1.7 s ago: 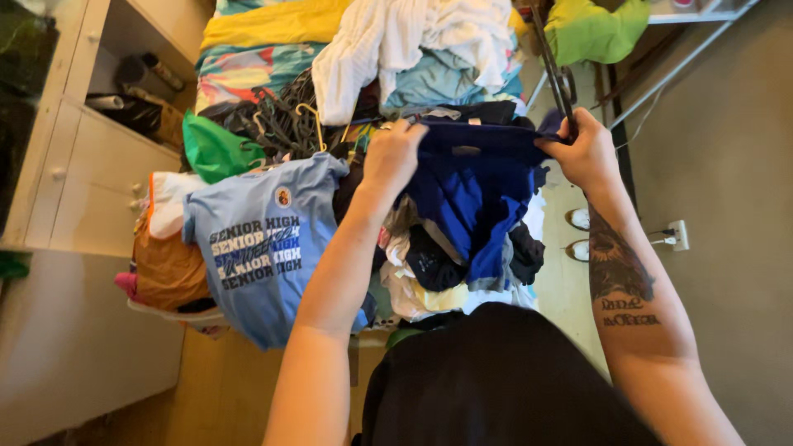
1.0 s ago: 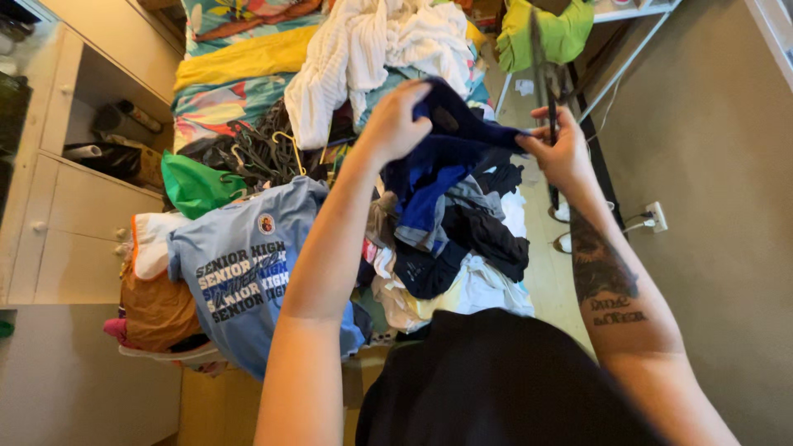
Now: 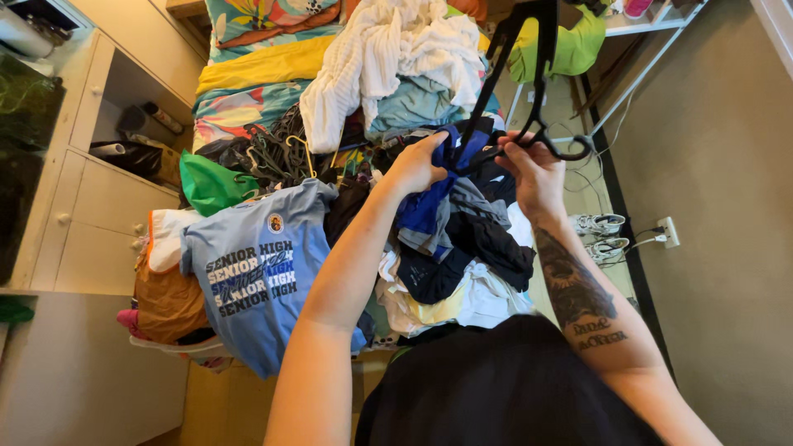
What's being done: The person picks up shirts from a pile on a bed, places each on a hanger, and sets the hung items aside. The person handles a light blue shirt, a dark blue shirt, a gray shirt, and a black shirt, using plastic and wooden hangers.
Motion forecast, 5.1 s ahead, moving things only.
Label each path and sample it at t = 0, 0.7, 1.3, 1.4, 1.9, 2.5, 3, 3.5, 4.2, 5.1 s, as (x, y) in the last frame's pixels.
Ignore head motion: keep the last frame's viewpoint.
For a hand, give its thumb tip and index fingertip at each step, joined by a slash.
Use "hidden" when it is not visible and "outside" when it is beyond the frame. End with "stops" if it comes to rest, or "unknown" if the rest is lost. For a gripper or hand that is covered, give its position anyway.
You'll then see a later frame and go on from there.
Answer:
dark blue T-shirt: (434, 186) (435, 186) (439, 178) (442, 176) (448, 181) (440, 140) (420, 141) (419, 177) (427, 185) (433, 179)
black plastic hanger: (514, 93) (472, 144) (466, 138) (467, 139) (463, 142) (453, 56) (465, 50) (456, 106) (452, 129) (445, 125)
left hand: (441, 175)/(444, 134) (425, 164)/(430, 138) (404, 143)/(414, 113) (399, 139)/(412, 111) (410, 134)/(411, 128) (372, 97)/(360, 86) (379, 77)/(365, 64) (370, 145)/(365, 137) (381, 160)/(382, 146) (384, 158)/(382, 149)
right hand: (512, 146)/(513, 136) (483, 159)/(481, 151) (504, 160)/(501, 152) (509, 160)/(507, 151) (507, 159)/(501, 146) (584, 105)/(586, 96) (538, 84)/(545, 60) (534, 129)/(535, 114) (507, 154)/(508, 139) (514, 144)/(517, 133)

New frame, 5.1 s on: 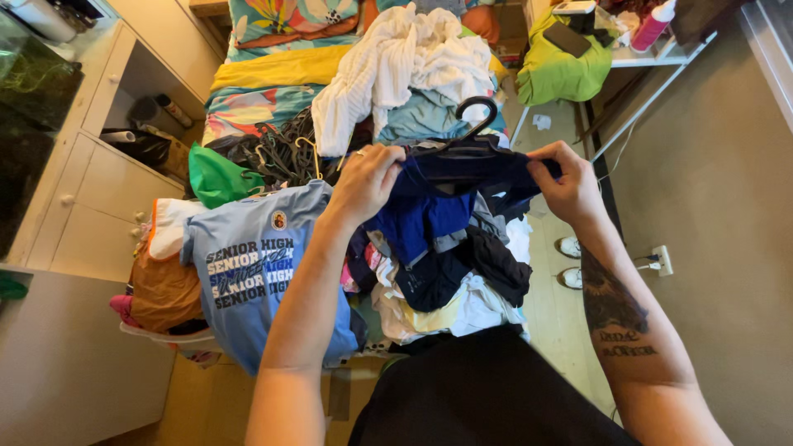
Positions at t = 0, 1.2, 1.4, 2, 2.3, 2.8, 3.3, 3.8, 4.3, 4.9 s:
dark blue T-shirt: (446, 192) (415, 197) (396, 230) (322, 340) (278, 346) (272, 298) (275, 292) (288, 290) (270, 271) (270, 271)
black plastic hanger: (461, 140) (492, 112) (453, 135) (314, 243) (266, 227) (259, 226) (259, 212) (255, 206) stops
gray T-shirt: (486, 221) (486, 221) (486, 221) (486, 221) (486, 221) (486, 221) (486, 221) (486, 221) (486, 221) (454, 221)
left hand: (399, 167)/(398, 159) (408, 275)/(399, 263) (380, 304)/(378, 295) outside/(302, 443) outside/(225, 438) (189, 258)/(187, 243) (185, 241)/(184, 232) (247, 266)/(232, 245) (314, 236)/(302, 213) (434, 235)/(424, 218)
right hand: (529, 164)/(532, 154) (559, 150)/(566, 143) (525, 172)/(530, 163) (367, 260)/(360, 250) (300, 243)/(297, 234) (273, 231)/(274, 222) (301, 223)/(308, 217) (304, 244)/(305, 220) (360, 235)/(362, 208) (474, 229)/(480, 208)

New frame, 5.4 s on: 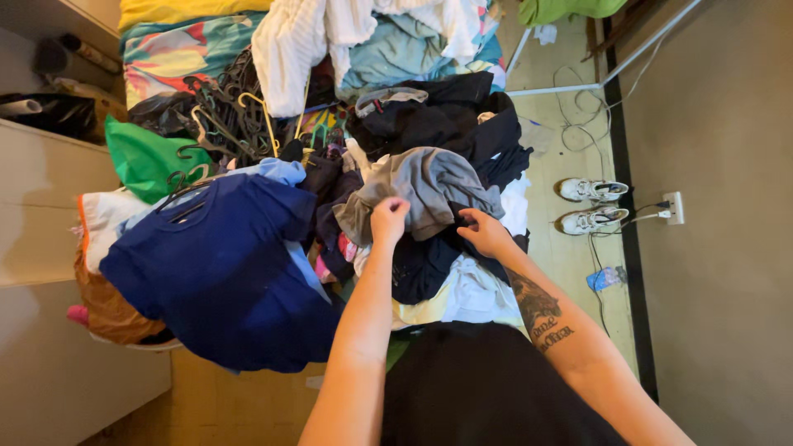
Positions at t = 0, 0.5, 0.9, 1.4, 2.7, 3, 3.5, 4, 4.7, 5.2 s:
gray T-shirt: (421, 190) (429, 242) (448, 208) (468, 212) (462, 245) (437, 203) (428, 205) (413, 215) (426, 198) (426, 198)
left hand: (410, 201)/(406, 196) (459, 334)/(471, 342) (397, 204)/(395, 203) (480, 181)/(481, 167) (459, 282)/(466, 268) outside outside (329, 198)/(328, 190) (228, 167)/(217, 167) (232, 166)/(233, 167)
right hand: (458, 231)/(461, 212) (482, 195)/(467, 198) (513, 240)/(483, 221) (482, 214)/(483, 182) (440, 203)/(435, 197) (430, 189)/(435, 174) (408, 197)/(411, 183) (356, 198)/(351, 179) (236, 172)/(232, 151) (226, 171)/(220, 146)

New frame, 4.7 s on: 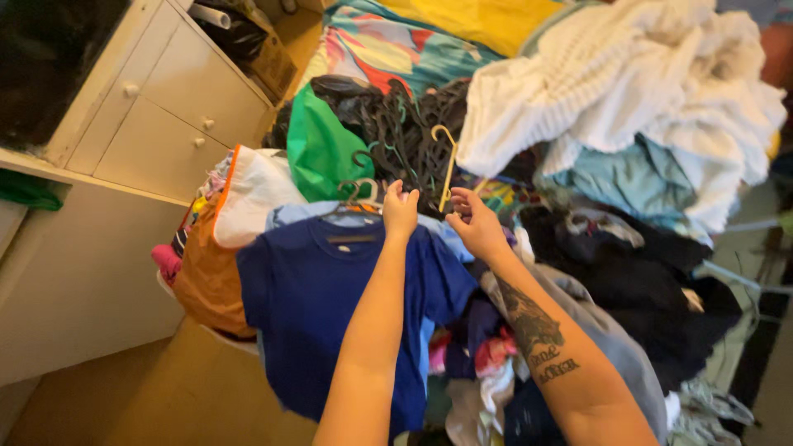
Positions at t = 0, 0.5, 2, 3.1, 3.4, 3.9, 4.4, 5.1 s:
gray T-shirt: (595, 328) (595, 328) (582, 334) (626, 360) (632, 352) (616, 358) (626, 351) (621, 346)
black plastic hanger: hidden hidden (697, 351) outside outside outside outside outside
left hand: (417, 192)/(401, 182) (404, 180)/(399, 177) (595, 322)/(590, 301) outside/(782, 423) outside outside outside outside
right hand: (449, 219)/(455, 193) (420, 200)/(427, 169) (767, 396)/(760, 388) outside outside outside outside outside

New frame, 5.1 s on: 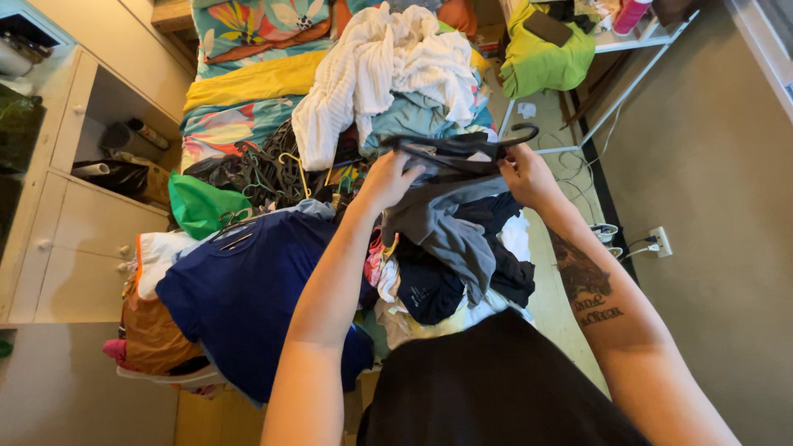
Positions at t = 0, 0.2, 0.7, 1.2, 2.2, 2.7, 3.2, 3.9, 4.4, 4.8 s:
gray T-shirt: (444, 223) (445, 219) (443, 215) (449, 210) (430, 210) (427, 198) (428, 201) (402, 220) (396, 224) (344, 225)
black plastic hanger: (458, 151) (463, 164) (459, 166) (467, 148) (436, 138) (419, 121) (412, 120) (390, 148) (389, 140) (359, 135)
left hand: (421, 169)/(415, 158) (406, 178)/(403, 167) (402, 170)/(403, 162) (416, 168)/(407, 151) (387, 160)/(383, 153) (366, 156)/(362, 153) (362, 164)/(356, 159) (332, 209)/(294, 193) (368, 244)/(363, 234) (324, 274)/(320, 265)
right hand: (503, 162)/(502, 151) (514, 167)/(508, 156) (518, 168)/(509, 158) (513, 152)/(509, 140) (499, 146)/(492, 127) (517, 127)/(514, 122) (488, 158)/(504, 140) (438, 148)/(441, 135) (442, 138)/(444, 127) (415, 143)/(418, 132)

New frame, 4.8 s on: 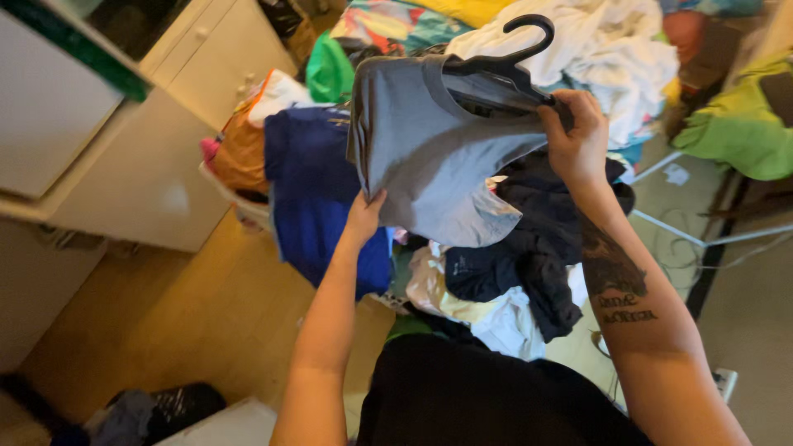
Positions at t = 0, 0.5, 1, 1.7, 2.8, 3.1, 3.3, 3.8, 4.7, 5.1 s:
black plastic hanger: (332, 114) (332, 114) (332, 114) hidden hidden hidden hidden (335, 83) (312, 110) (327, 73)
gray T-shirt: (428, 155) (338, 216) (287, 224) (306, 193) (320, 178) (312, 170) (315, 173) (306, 156) (326, 192) (350, 170)
black plastic hanger: (496, 72) (358, 121) (290, 142) (301, 106) (331, 103) (333, 102) (329, 103) (327, 82) (311, 115) (331, 85)
light blue printed T-shirt: (402, 129) (402, 129) (402, 129) (402, 129) (402, 129) (402, 129) (298, 129) (401, 124) (259, 234) (307, 232)
left hand: (382, 191)/(384, 183) (304, 269)/(315, 268) (238, 199)/(192, 171) (251, 119)/(248, 112) (312, 115)/(305, 106) (321, 115)/(325, 108) (321, 89)/(329, 95) (315, 90)/(314, 89) (279, 138)/(266, 119) (267, 118)/(242, 94)
right hand: (543, 108)/(553, 99) (400, 137)/(407, 122) (325, 153)/(331, 142) (375, 142)/(381, 139) (359, 118)/(364, 107) (334, 98)/(351, 77) (337, 96)/(348, 86) (330, 62)/(336, 58) (359, 135)/(360, 113) (390, 104)/(401, 82)

